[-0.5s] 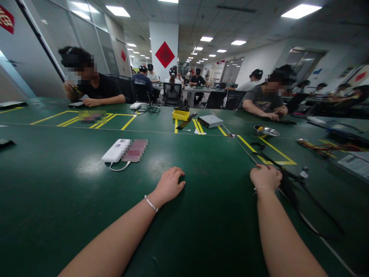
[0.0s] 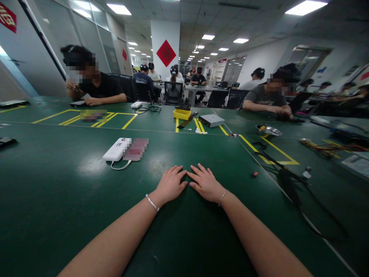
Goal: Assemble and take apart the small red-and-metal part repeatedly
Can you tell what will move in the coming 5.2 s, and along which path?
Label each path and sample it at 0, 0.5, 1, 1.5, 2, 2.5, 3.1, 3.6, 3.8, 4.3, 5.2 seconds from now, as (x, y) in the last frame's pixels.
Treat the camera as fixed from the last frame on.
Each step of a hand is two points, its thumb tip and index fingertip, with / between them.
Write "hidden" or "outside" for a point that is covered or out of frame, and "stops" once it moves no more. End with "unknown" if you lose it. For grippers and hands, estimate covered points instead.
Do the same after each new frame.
small metal switch body: (254, 175) (233, 174) (212, 173) (189, 171) (182, 167) (183, 169) (188, 171) stops
small red cap: (256, 174) (258, 170) (259, 167) (261, 176) hidden hidden hidden (194, 171) (196, 171) (199, 171) (195, 171)
left hand: (187, 183)/(187, 171) (187, 183)/(188, 172) (187, 183)/(188, 172) (188, 175)/(189, 170) (182, 166)/(184, 165) (187, 173)/(186, 168) (189, 175)/(187, 171) (187, 171)/(189, 176) (186, 169)/(189, 177) (185, 168)/(188, 173) (189, 175)/(188, 171)
right hand: (192, 182)/(188, 172) (256, 177)/(250, 171) (257, 170)/(257, 168) (195, 174)/(191, 172) (238, 167)/(239, 160) (249, 173)/(246, 171) (196, 174)/(194, 169) (195, 172)/(195, 170) (198, 168)/(196, 169) (201, 166)/(198, 171) (196, 170)/(195, 169)

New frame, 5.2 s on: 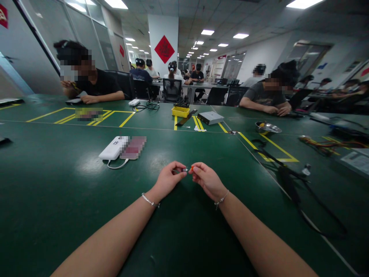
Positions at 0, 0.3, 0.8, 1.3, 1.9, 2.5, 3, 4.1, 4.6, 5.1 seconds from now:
small metal switch body: (185, 170) (186, 169) (182, 166) (186, 170) (223, 171) (255, 172) hidden (188, 172) (185, 172) (185, 171)
small red cap: (192, 169) (189, 168) (185, 165) (188, 167) (225, 169) (256, 170) (256, 170) (256, 170) (256, 170) (232, 173)
left hand: (187, 173)/(185, 169) (187, 173)/(186, 169) (182, 170)/(182, 167) (187, 175)/(187, 168) (182, 174)/(186, 173) (181, 175)/(186, 171) (182, 176)/(186, 175) (188, 183)/(188, 172) (186, 175)/(187, 172) (185, 173)/(185, 171)
right hand: (194, 168)/(193, 168) (191, 169)/(191, 169) (190, 169)/(185, 164) (192, 169)/(191, 166) (254, 169)/(252, 169) (208, 167)/(207, 157) (235, 161)/(241, 157) (192, 170)/(192, 170) (221, 163)/(220, 159) (248, 170)/(245, 169)

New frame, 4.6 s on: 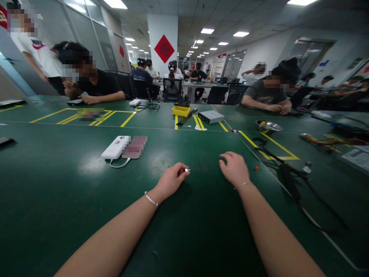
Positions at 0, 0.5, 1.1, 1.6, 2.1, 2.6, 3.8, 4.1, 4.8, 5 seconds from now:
small metal switch body: (187, 170) (186, 169) (187, 168) (187, 168) (186, 171) (189, 168) (187, 171) (224, 158) (248, 167) (255, 169)
small red cap: (256, 168) (233, 170) (194, 175) (195, 168) (191, 170) (192, 166) (187, 167) (207, 167) (246, 168) (256, 168)
right hand: (221, 161)/(220, 158) (248, 168)/(245, 167) (196, 176)/(194, 173) (198, 165)/(195, 168) (195, 173)/(194, 168) (195, 170)/(194, 166) (190, 169)/(188, 165) (226, 158)/(224, 156) (255, 165)/(252, 161) (226, 159)/(222, 153)

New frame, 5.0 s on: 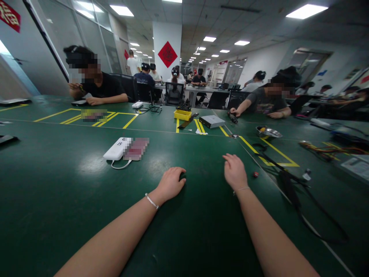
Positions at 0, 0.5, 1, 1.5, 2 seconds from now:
small metal switch body: (255, 175) (255, 175) (241, 172) (228, 170) (216, 168)
right hand: (226, 163)/(223, 158) (190, 183)/(187, 172) (249, 170)/(258, 170) (255, 173)/(254, 172) (218, 166)/(215, 166)

